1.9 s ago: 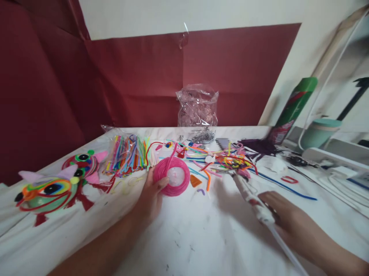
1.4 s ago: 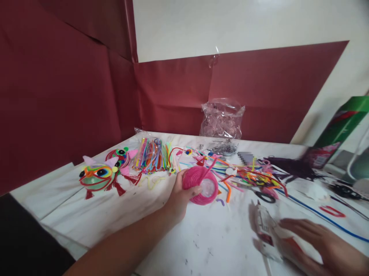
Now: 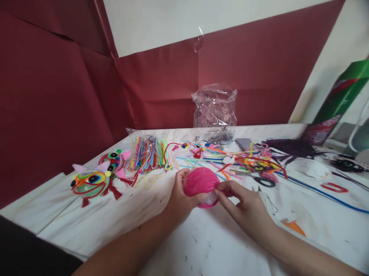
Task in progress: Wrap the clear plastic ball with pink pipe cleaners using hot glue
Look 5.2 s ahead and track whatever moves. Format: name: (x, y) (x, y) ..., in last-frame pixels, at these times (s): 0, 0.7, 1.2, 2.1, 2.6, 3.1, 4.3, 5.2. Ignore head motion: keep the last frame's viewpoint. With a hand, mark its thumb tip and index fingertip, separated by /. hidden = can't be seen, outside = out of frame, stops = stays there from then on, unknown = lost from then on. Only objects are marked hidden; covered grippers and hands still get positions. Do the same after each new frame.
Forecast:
right hand: (218, 192)/(217, 194) (219, 191)/(218, 193) (219, 192)/(219, 196) (220, 193)/(221, 198) (221, 191)/(220, 197) (221, 194)/(219, 198) (221, 194)/(218, 201) (220, 196)/(218, 202)

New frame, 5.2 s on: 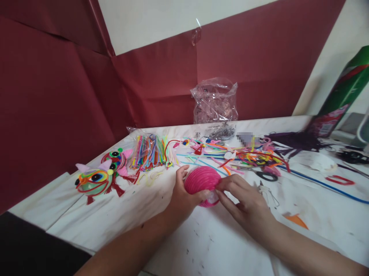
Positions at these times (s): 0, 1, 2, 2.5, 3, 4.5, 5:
left hand: (209, 192)/(188, 169) (206, 189)/(192, 172) (202, 184)/(195, 172) (198, 180)/(195, 171) (203, 187)/(188, 171) (203, 188)/(191, 171) (198, 181)/(194, 171)
right hand: (219, 190)/(217, 196) (219, 190)/(216, 195) (226, 183)/(220, 185) (223, 188)/(216, 189) (219, 193)/(208, 190) (229, 186)/(217, 178) (213, 195)/(212, 176)

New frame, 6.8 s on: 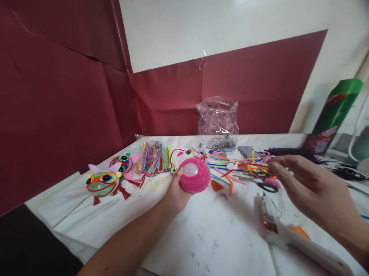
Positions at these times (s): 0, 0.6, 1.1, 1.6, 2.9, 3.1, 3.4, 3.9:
clear ball wrapped in pink pipe cleaners: (194, 176) (203, 182) (198, 179) (196, 178) (199, 180) stops
white hot glue gun: (276, 228) (272, 217) (282, 220) (253, 215) (254, 217) (250, 217) (245, 215) (246, 215)
left hand: (185, 166)/(192, 164) (200, 173)/(197, 168) (198, 172)/(193, 166) (194, 171)/(189, 166) (194, 173)/(193, 171) (195, 173)/(190, 170) (196, 174)/(191, 168) (198, 174)/(193, 168)

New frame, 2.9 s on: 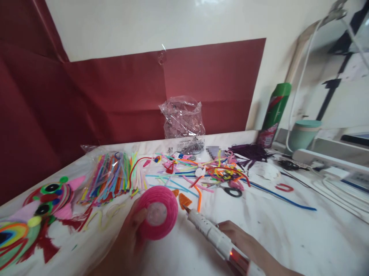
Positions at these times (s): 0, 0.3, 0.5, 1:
right hand: (219, 246)/(207, 240) (222, 249)/(210, 245) (224, 260)/(211, 249) (227, 262)/(212, 251)

